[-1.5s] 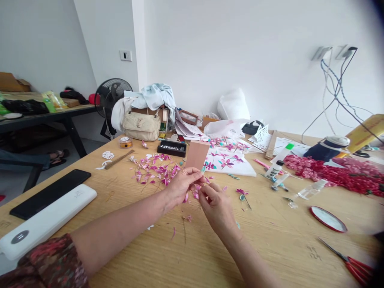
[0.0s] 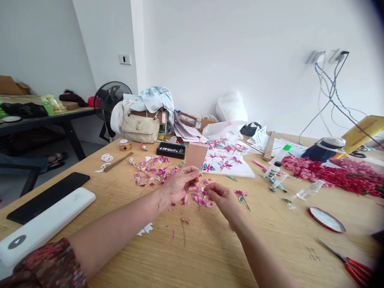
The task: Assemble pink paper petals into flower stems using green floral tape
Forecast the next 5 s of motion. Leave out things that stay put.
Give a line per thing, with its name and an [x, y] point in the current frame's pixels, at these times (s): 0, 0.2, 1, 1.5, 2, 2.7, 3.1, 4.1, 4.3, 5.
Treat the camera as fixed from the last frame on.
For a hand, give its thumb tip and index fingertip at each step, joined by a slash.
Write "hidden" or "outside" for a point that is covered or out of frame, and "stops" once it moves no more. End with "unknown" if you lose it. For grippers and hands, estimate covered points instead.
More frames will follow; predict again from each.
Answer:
wire flower stem with teal leaf: [200, 174] [201, 174] [203, 179] [202, 179] [201, 176] [205, 181] [208, 186] stops
left hand: [201, 172]/[198, 177] [203, 174]/[199, 178] [206, 178]/[201, 182] [206, 178]/[202, 183] [203, 175]/[200, 181] [207, 182]/[204, 187] [211, 188]/[212, 193] [207, 190]/[209, 194] stops
right hand: [209, 190]/[205, 191] [222, 184]/[216, 181] [208, 183]/[206, 187] [204, 189]/[201, 188] [202, 191]/[198, 194] [203, 185]/[205, 186] [210, 182]/[211, 189] [211, 182]/[213, 190] [211, 181]/[212, 189] [210, 183]/[211, 184]

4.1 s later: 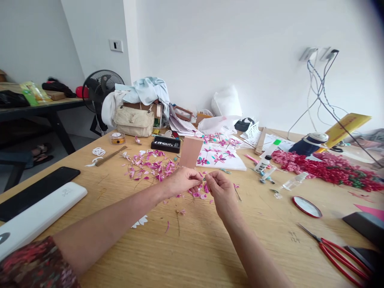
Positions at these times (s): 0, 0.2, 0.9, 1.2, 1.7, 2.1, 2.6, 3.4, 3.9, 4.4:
wire flower stem with teal leaf: [203, 179] [203, 178] [203, 177] [204, 178] [203, 179] [203, 181] [202, 180] [203, 180] [203, 179] [196, 176]
left hand: [202, 182]/[204, 187] [202, 181]/[203, 187] [202, 181]/[203, 187] [202, 182]/[208, 182] [202, 181]/[206, 184] [202, 184]/[205, 186] [202, 182]/[204, 185] [200, 182]/[204, 182] [201, 179]/[203, 182] [192, 176]/[194, 180]
right hand: [205, 174]/[207, 182] [206, 174]/[207, 181] [205, 176]/[206, 177] [207, 175]/[208, 181] [205, 178]/[206, 182] [206, 181]/[207, 186] [205, 182]/[203, 179] [204, 180]/[207, 187] [204, 178]/[208, 186] [201, 181]/[202, 190]

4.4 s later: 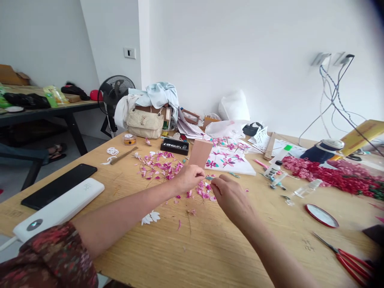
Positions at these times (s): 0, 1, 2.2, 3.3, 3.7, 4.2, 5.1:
left hand: [203, 178]/[205, 182] [211, 179]/[211, 183] [207, 177]/[209, 183] [209, 170]/[211, 173] [209, 168]/[211, 171] [206, 169]/[210, 171] [212, 185]/[211, 187]
right hand: [213, 183]/[214, 191] [213, 182]/[213, 189] [210, 187]/[210, 196] [210, 185]/[212, 194] [208, 183]/[208, 183] [211, 179]/[206, 184] [219, 175]/[221, 183]

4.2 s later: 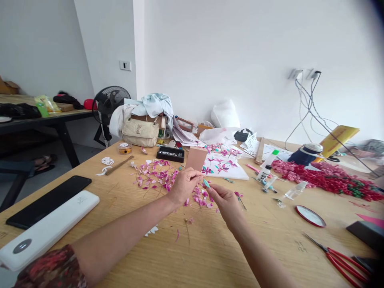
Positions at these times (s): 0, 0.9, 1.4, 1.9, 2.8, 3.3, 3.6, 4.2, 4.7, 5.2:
wire flower stem with teal leaf: [205, 182] [209, 189] [204, 180] [205, 178] [209, 181] [212, 181] [212, 183] [206, 180] stops
left hand: [202, 176]/[205, 178] [208, 192]/[207, 195] [207, 181]/[206, 186] [205, 180]/[205, 184] [210, 185]/[209, 187] [213, 188]/[214, 189] [213, 188]/[209, 189] [209, 180]/[205, 184] stops
right hand: [207, 187]/[202, 191] [214, 182]/[216, 190] [204, 188]/[205, 196] [209, 182]/[209, 179] [207, 179]/[211, 184] [210, 179]/[215, 185] [211, 180]/[215, 186] [214, 185]/[210, 187] [203, 188]/[202, 189] [207, 187]/[206, 192]

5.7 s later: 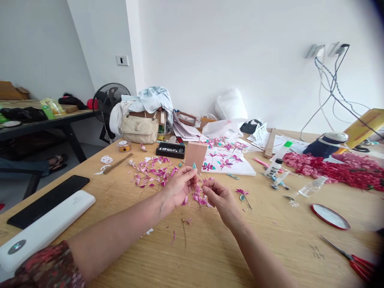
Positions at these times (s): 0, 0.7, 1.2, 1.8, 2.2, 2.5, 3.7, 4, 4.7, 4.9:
wire flower stem with teal leaf: [195, 171] [193, 169] [197, 174] [202, 179] [201, 179] [206, 184] [208, 184] [203, 181] [201, 180] [212, 192]
left hand: [198, 170]/[194, 174] [195, 168]/[192, 174] [202, 175]/[198, 179] [206, 181]/[201, 184] [203, 181]/[200, 185] [207, 188]/[205, 192] [209, 186]/[208, 191] [201, 183]/[201, 186] [200, 180]/[200, 182] [207, 190]/[207, 193]
right hand: [202, 186]/[203, 190] [198, 190]/[197, 195] [210, 185]/[209, 186] [216, 180]/[217, 186] [213, 184]/[214, 176] [204, 183]/[206, 188] [211, 180]/[213, 187] [203, 186]/[209, 188] [202, 189]/[203, 198] [211, 181]/[211, 189]

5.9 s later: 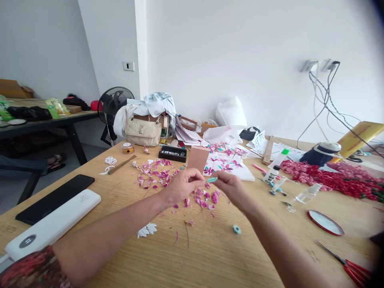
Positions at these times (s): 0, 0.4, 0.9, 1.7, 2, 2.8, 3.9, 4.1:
wire flower stem with teal leaf: [209, 181] [201, 178] [201, 171] [207, 178] [205, 177] [199, 175] stops
left hand: [206, 184]/[205, 187] [199, 177]/[201, 180] [199, 172]/[201, 176] [209, 181]/[207, 185] [210, 184]/[204, 187] [205, 176]/[199, 181] [206, 179]/[198, 182] [207, 179]/[198, 182]
right hand: [210, 179]/[214, 186] [204, 187]/[206, 194] [222, 189]/[221, 181] [207, 176]/[209, 181] [205, 178]/[209, 184] [199, 185]/[199, 185] [203, 184]/[205, 191] [204, 184]/[206, 191]

